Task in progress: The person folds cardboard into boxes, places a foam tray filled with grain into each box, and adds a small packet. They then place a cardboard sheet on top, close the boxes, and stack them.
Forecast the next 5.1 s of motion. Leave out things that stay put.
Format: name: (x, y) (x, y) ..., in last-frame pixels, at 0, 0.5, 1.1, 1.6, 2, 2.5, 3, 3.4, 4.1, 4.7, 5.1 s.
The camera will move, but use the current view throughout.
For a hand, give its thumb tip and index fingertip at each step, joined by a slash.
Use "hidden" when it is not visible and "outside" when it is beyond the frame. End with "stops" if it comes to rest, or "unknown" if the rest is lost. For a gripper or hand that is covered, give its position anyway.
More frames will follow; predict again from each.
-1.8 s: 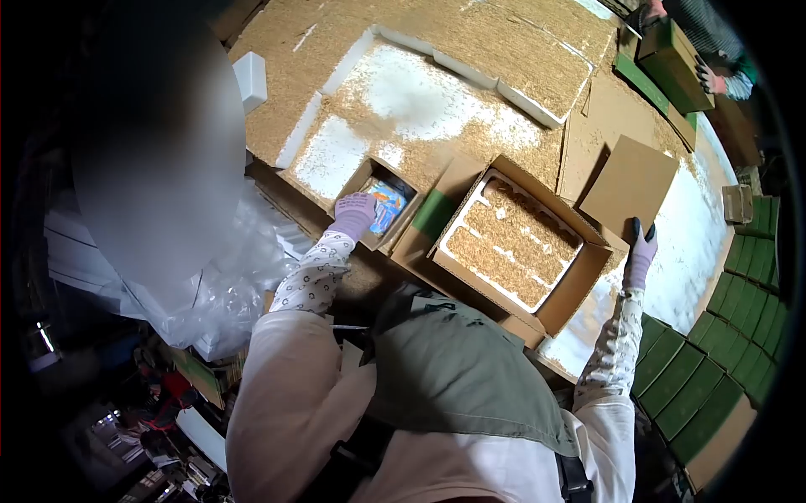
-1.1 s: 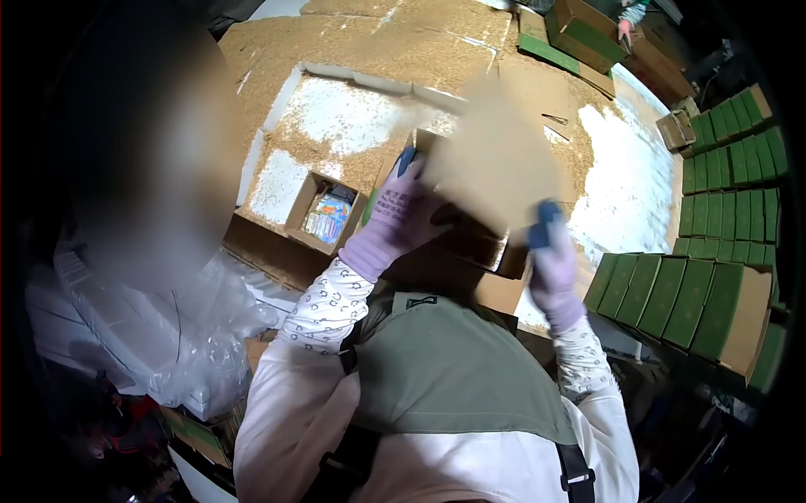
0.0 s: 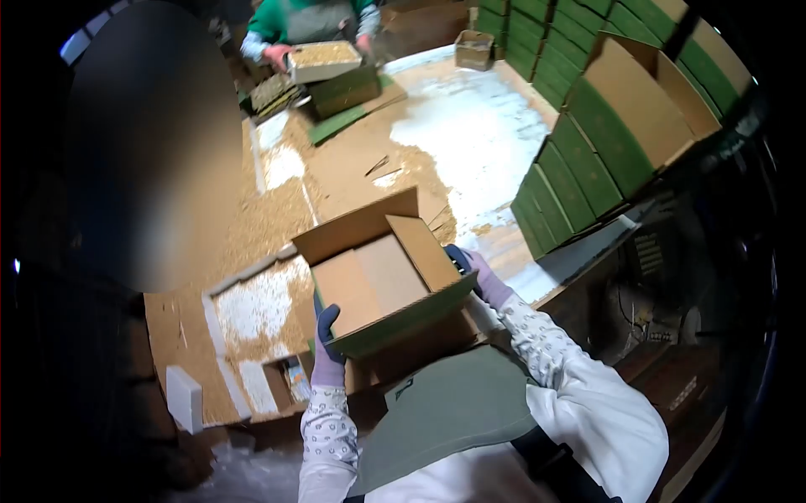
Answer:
green and brown cardboard box: (384, 277) (648, 82) stops
brown cardboard sheet: (388, 270) (694, 89) hidden hidden hidden hidden hidden hidden hidden hidden hidden
green and brown cardboard box: (334, 353) (334, 353) (334, 353) (377, 306) (363, 316) (386, 308) (345, 295) (354, 309) (372, 308) (367, 306) (364, 303)
white foam tray of grain: (240, 247) (240, 247) (240, 247) (240, 247) (240, 247) (240, 247) (240, 247) (240, 247) (241, 240) (274, 250) (354, 291)
left hand: (336, 307)/(332, 280) (623, 80)/(577, 64) (537, 256)/(519, 199) (349, 373)/(336, 362) (309, 324)/(298, 332) (346, 284)/(337, 248) (334, 338)/(327, 319) (322, 320)/(287, 295) (239, 239)/(239, 271) (228, 292)/(238, 276) (302, 321)/(297, 299)
right hand: (454, 256)/(446, 254) (696, 142)/(690, 130) (673, 191)/(682, 181) (472, 225)/(474, 214) (368, 252)/(388, 250) (456, 327)/(429, 295) (389, 312)/(379, 283) (386, 307)/(375, 284) (410, 278)/(414, 258) (407, 272)/(410, 254) (416, 262)/(408, 259)

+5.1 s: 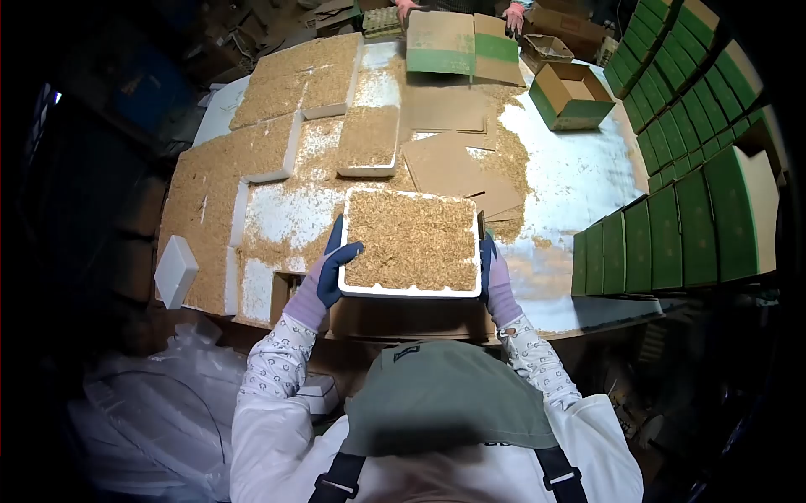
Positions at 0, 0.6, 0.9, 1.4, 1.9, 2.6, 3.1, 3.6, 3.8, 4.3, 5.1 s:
green and brown cardboard box: (413, 308) (413, 308) (413, 308) (413, 308) (413, 308) (413, 308) (438, 262) hidden hidden hidden (758, 122)
white foam tray of grain: (411, 243) (423, 262) (423, 262) (423, 262) (423, 262) hidden hidden hidden hidden hidden hidden
brown cardboard sheet: (443, 166) (437, 166) (440, 164) (507, 175) (546, 187) (398, 268) (439, 266) hidden hidden hidden hidden
stack of green cardboard boxes: (667, 235) (667, 235) (667, 235) (667, 235) (667, 235) (667, 235) (667, 235) (667, 235) (667, 235) (667, 235) (703, 163)
left hand: (357, 252)/(357, 227) (377, 273)/(371, 267) (297, 301)/(291, 299) (305, 313)/(302, 311) (301, 303)/(300, 304) (344, 254)/(345, 239) (386, 262)/(385, 244) (712, 87)/(700, 76) unknown
right hand: (484, 244)/(475, 237) (456, 184)/(478, 169) (459, 182)/(470, 173) (528, 207)/(535, 197) (571, 233)/(578, 218) (408, 288)/(399, 263) (483, 255)/(486, 262) unknown

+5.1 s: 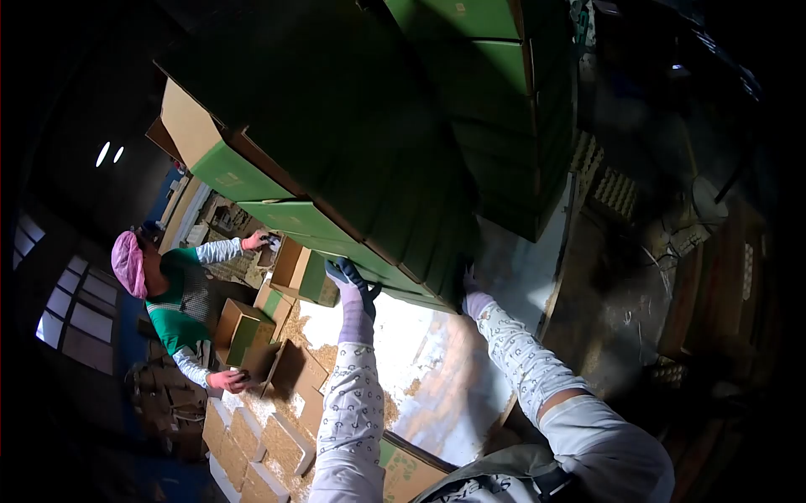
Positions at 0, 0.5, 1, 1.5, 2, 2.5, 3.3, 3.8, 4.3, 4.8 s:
green and brown cardboard box: (239, 132) (291, 77) (331, 44) stops
stack of green cardboard boxes: (346, 201) (368, 161) (388, 150) stops
green and brown cardboard box: (409, 485) (409, 485) (409, 485) (409, 485) (409, 485) outside outside outside outside (357, 486)
left hand: (339, 255)/(329, 258) (345, 221)/(344, 223) outside/(365, 502) outside outside outside outside outside outside outside

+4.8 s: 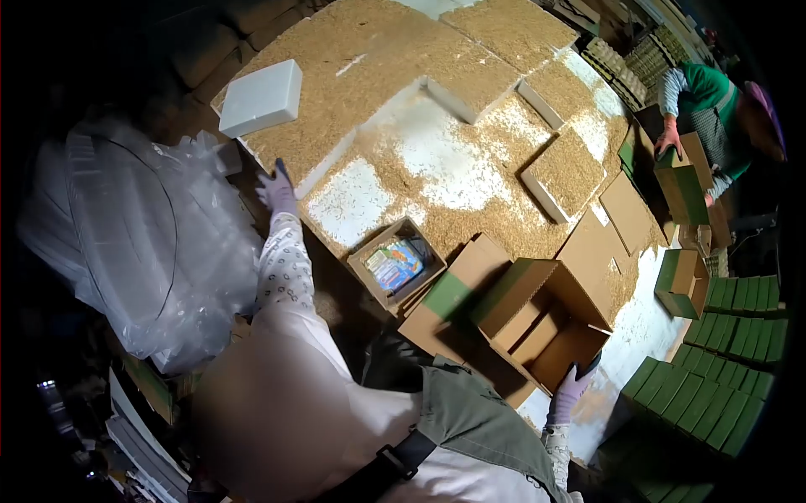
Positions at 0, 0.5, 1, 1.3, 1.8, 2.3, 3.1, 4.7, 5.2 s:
green and brown cardboard box: (544, 324) (544, 332) (548, 332) (573, 420) stops
white foam tray of grain: (302, 148) (302, 152) (547, 289) (561, 317) (528, 320) (528, 320) hidden hidden hidden
brown cardboard sheet: (589, 251) (589, 251) (589, 251) (589, 251) (586, 256) (614, 295) (537, 323) (576, 434) (576, 434)
green and brown cardboard box: (453, 302) (453, 302) (453, 302) (453, 302) (453, 302) (453, 302) (453, 302) (453, 302) (478, 279)
left hand: (283, 162)/(264, 168) (278, 174)/(282, 168) (480, 277)/(495, 267) (547, 331)/(559, 305) (526, 331)/(512, 316) (394, 273)/(388, 258) (517, 286)/(522, 265) (435, 354)/(472, 338) (397, 279)/(425, 259)
right hand: (573, 366)/(597, 355) (576, 365)/(595, 359) (587, 361)/(590, 348) (582, 361)/(586, 346) (591, 294)/(600, 296) (605, 328)/(604, 324) (547, 355)/(547, 338) (521, 369)/(523, 369) (557, 350)/(539, 348)

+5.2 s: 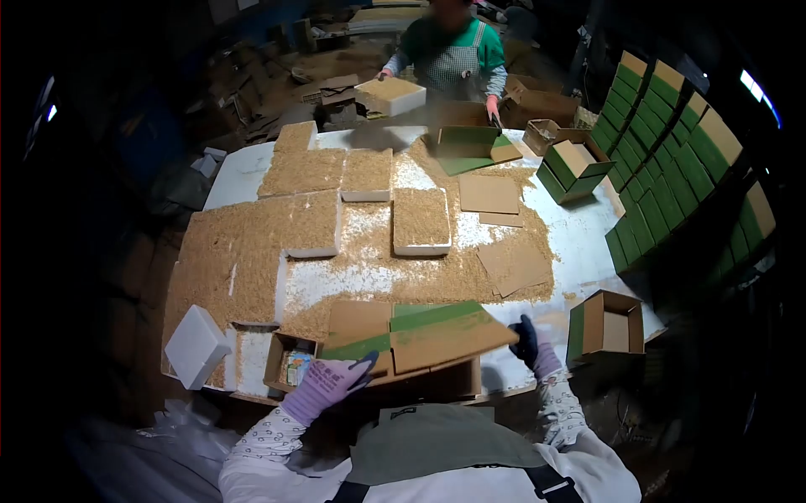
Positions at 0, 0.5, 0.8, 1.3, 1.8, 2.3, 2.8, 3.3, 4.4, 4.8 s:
green and brown cardboard box: (416, 340) (437, 366) (433, 346) (422, 312) (404, 330) (410, 330) (422, 329) stops
white foam tray of grain: (256, 289) (256, 289) (256, 289) (256, 289) (256, 289) (253, 288) (349, 291) (427, 327) (417, 336) hidden
brown cardboard sheet: (514, 265) (514, 265) (514, 265) (514, 265) (514, 265) (514, 265) (514, 265) (514, 265) (516, 265) (402, 337)
left hand: (370, 383)/(373, 359) (410, 352)/(397, 347) (418, 324)/(431, 290) (405, 347)/(393, 326) (341, 318)/(312, 297) (243, 299)/(236, 314) (289, 307)/(303, 296) (395, 330)/(374, 299) (296, 362)/(289, 362) (342, 318)/(334, 306)
right hand: (519, 318)/(509, 330) (464, 344)/(472, 339) (492, 377)/(474, 355) (466, 355)/(466, 330) (461, 327)/(477, 301) (465, 326)/(477, 304) (472, 313)/(475, 302) (479, 317)/(479, 307) (543, 274)/(545, 270) (439, 363)/(424, 350)

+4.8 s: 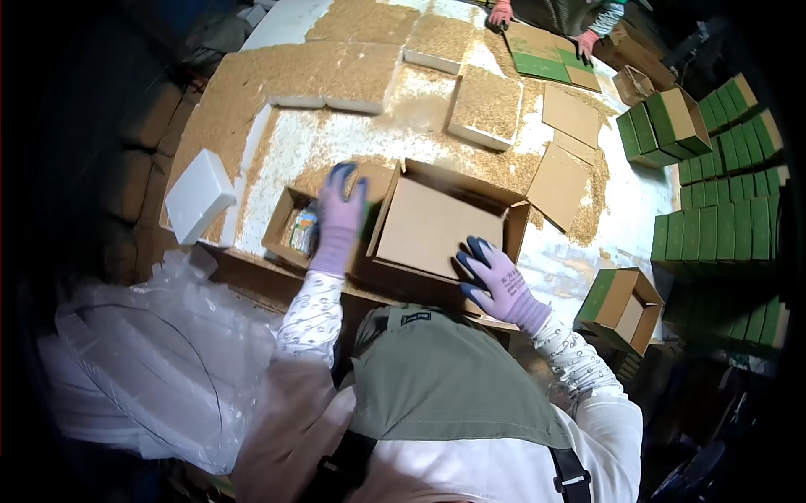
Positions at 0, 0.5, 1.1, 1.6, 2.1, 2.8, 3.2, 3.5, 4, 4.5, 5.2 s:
green and brown cardboard box: (447, 229) (444, 229) (630, 302) (637, 317) (628, 309) (640, 303) stops
brown cardboard sheet: (438, 230) (461, 237) hidden hidden hidden hidden hidden hidden hidden hidden (649, 328)
bundle of brown cardboard sheets: hidden hidden hidden hidden hidden hidden (414, 452) (414, 452) (402, 451) (486, 421) (509, 156)
left hand: (372, 186)/(367, 169) (421, 212)/(404, 196) (616, 280)/(616, 284) (636, 288)/(626, 286) (618, 294)/(608, 293) (536, 356)/(558, 355) (429, 434)/(446, 426) (406, 446)/(421, 436) (394, 438)/(400, 431) (474, 409)/(474, 404) (465, 180)/(453, 166)
right hand: (470, 276)/(459, 255) (498, 241)/(505, 235) (653, 333)/(640, 330) (633, 341)/(630, 332) (617, 371)/(615, 366) (406, 431)/(421, 429) (407, 433)/(410, 431) (398, 436)/(403, 433) (396, 437)/(401, 434) (401, 424)/(411, 422) (438, 403)/(443, 404)

